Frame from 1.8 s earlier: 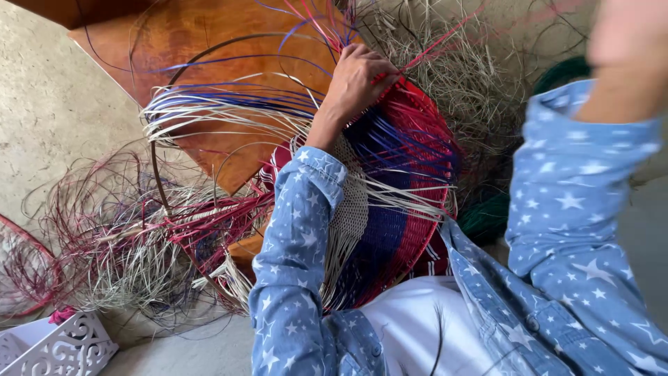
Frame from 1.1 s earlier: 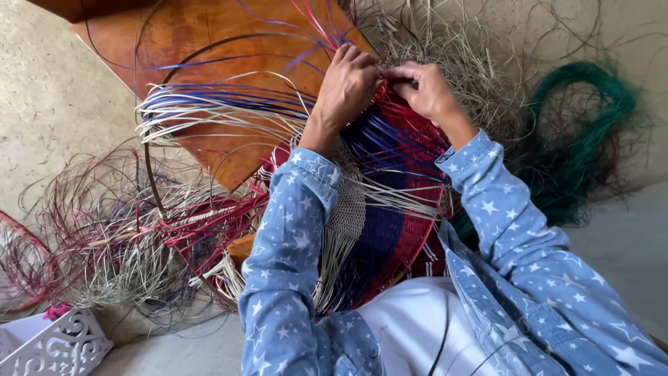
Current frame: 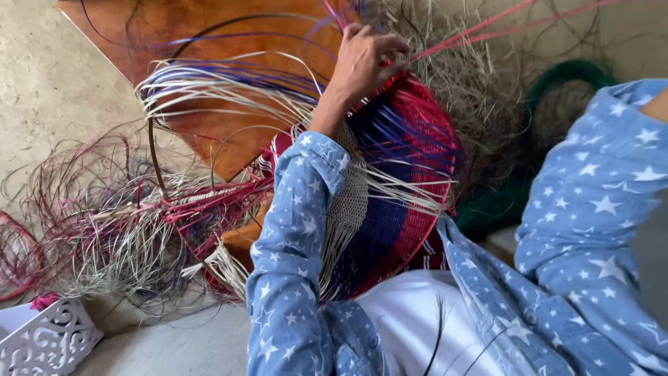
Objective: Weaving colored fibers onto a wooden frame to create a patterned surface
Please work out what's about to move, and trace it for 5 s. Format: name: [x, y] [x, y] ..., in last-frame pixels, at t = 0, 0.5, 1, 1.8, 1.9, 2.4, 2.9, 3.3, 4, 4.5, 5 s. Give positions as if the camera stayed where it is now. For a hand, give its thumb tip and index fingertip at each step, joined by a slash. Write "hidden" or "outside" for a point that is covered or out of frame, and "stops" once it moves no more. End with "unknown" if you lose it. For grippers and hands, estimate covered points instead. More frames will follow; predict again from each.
red, blue and cream woven fan on a wooden frame: [355, 178] [354, 181] [358, 180] [351, 187] [351, 187] [328, 185] [331, 162] [320, 166] stops
long red fiber strand: hidden hidden [515, 128] [468, 86] [468, 85] hidden hidden hidden hidden hidden hidden
dark red fiber strand: hidden hidden hidden hidden hidden [254, 189] [211, 235] [210, 227] [220, 209] [224, 203] [233, 197]
left hand: [406, 70]/[406, 52] [397, 72]/[395, 66] [401, 66]/[397, 65] [384, 74]/[377, 78] [385, 75]/[379, 76] [244, 203]/[242, 203] [173, 287]/[171, 285] [162, 277]/[160, 281] [186, 251]/[171, 244] [198, 220]/[181, 217] [212, 223]/[205, 226]

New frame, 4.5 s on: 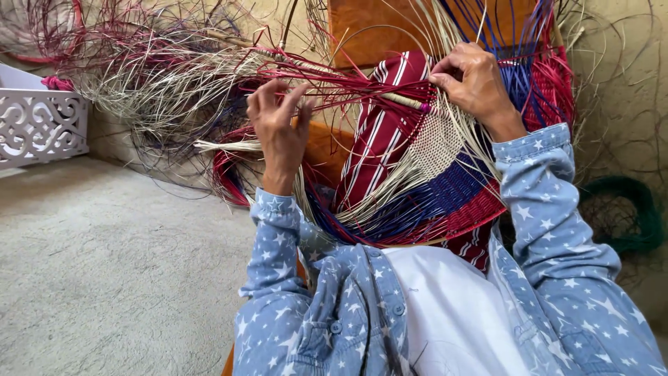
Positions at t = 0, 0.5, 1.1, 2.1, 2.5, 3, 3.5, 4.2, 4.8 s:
red, blue and cream woven fan on a wooden frame: [438, 123] [439, 124] [453, 126] [505, 131] stops
dark red fiber strand: [344, 99] [355, 100] [342, 112] [357, 139] [358, 142] [360, 144] [349, 150] [357, 150] [359, 154]
left hand: [315, 97]/[306, 83] [324, 109]/[317, 107] [290, 128]/[286, 127] [326, 154]/[329, 153] [333, 159]/[339, 158] [337, 162]/[333, 149] [343, 171]/[331, 154] [343, 171]/[332, 157] [351, 165]/[349, 161]
right hand: [433, 76]/[438, 76] [431, 78]/[435, 78] [465, 67]/[468, 66] [347, 166]/[340, 155] [345, 164]/[339, 164] [340, 161]/[343, 162] [345, 161]/[347, 162] [349, 161]/[352, 165] [299, 199]/[308, 199]

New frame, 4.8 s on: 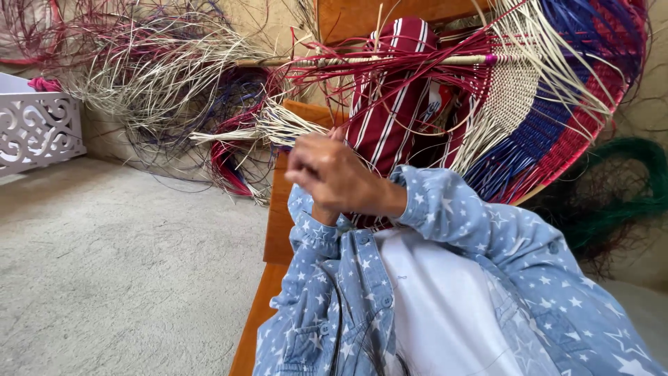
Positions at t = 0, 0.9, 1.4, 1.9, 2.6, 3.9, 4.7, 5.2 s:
dark red fiber strand: [347, 123] [338, 123] [323, 131] [327, 130] [333, 129] [328, 126] [323, 138] [326, 134]
left hand: [340, 137]/[338, 134] [326, 132]/[333, 120] [338, 141]/[288, 124] [322, 148]/[325, 144] [330, 133]/[340, 129] [330, 137]/[338, 145] [325, 148]/[322, 132] [329, 147]/[323, 133]
right hand: [289, 174]/[298, 174] [335, 132]/[336, 137] [310, 142]/[307, 147] [267, 152]/[259, 149] [335, 143]/[334, 144] [331, 138]/[326, 135] [322, 163]/[325, 166] [337, 142]/[331, 138]

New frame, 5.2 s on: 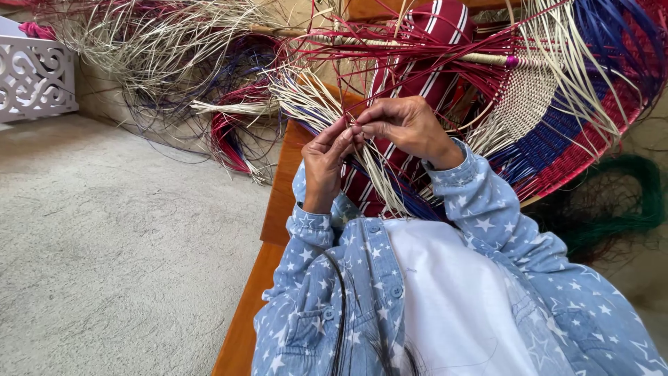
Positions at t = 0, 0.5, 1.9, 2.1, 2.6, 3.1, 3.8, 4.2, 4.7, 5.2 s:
dark red fiber strand: [350, 119] [349, 122] [349, 122] [350, 123] [348, 120] [341, 123] [339, 118] [339, 112] [340, 110] [330, 110]
left hand: [349, 134]/[345, 119] [349, 134]/[342, 119] [353, 134]/[345, 122] [353, 135]/[345, 121] [350, 132]/[345, 122] [326, 122]/[331, 123] [322, 121]/[327, 120] [321, 117]/[326, 121] [316, 116]/[326, 119] [299, 114]/[282, 102]
right hand: [362, 129]/[356, 123] [358, 130]/[354, 123] [358, 128]/[358, 128] [359, 128]/[358, 128] [351, 125]/[350, 126] [348, 125]/[349, 121] [356, 130]/[354, 129] stops

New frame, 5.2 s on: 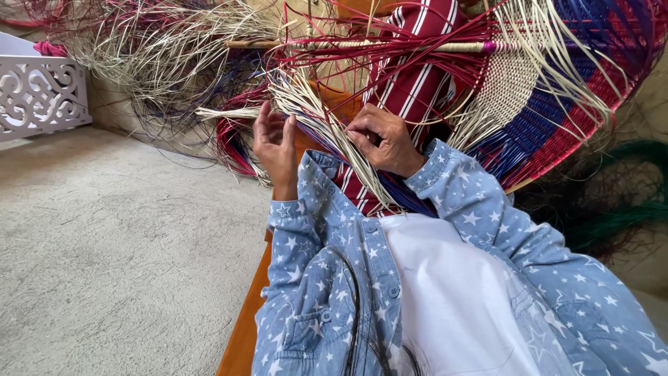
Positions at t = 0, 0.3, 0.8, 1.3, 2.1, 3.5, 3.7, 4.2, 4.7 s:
red, blue and cream woven fan on a wooden frame: [507, 69] [507, 69] [499, 66] [510, 68] [514, 62] [571, 63] [610, 55] [562, 56] [556, 55]
left hand: [294, 116]/[276, 104] [316, 119]/[316, 115] [252, 117]/[252, 119] [240, 122]/[243, 126] [314, 116]/[318, 118] [426, 44]/[423, 38] [454, 13]/[448, 8] outside [469, 23]/[460, 16]
right hand: [349, 130]/[347, 131] [347, 132]/[346, 133] [328, 151]/[340, 147] [333, 148]/[343, 148] [329, 148]/[341, 149] [338, 167]/[344, 156] [348, 165]/[345, 143] [369, 173]/[370, 160] [370, 182]/[376, 177]

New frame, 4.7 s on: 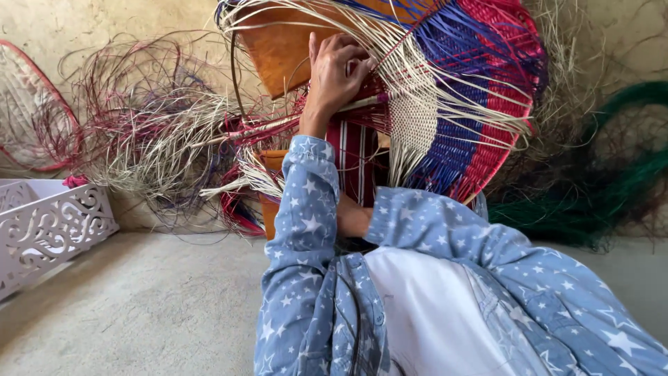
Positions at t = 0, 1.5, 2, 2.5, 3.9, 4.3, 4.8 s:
cream fiber strand: hidden [377, 51] [365, 49] [370, 54] [372, 17] [364, 7] [312, 36]
left hand: [373, 62]/[366, 58] [384, 72]/[380, 60] [386, 68]/[379, 61] [386, 70]/[378, 60] [389, 65]/[385, 58] [392, 65]/[384, 58] [389, 61]/[379, 57]
right hand: [335, 224]/[340, 218] [381, 48]/[373, 53] [373, 53]/[365, 51] [386, 81]/[390, 78] [380, 44]/[381, 33] [382, 39]/[381, 27] [397, 62]/[408, 66]

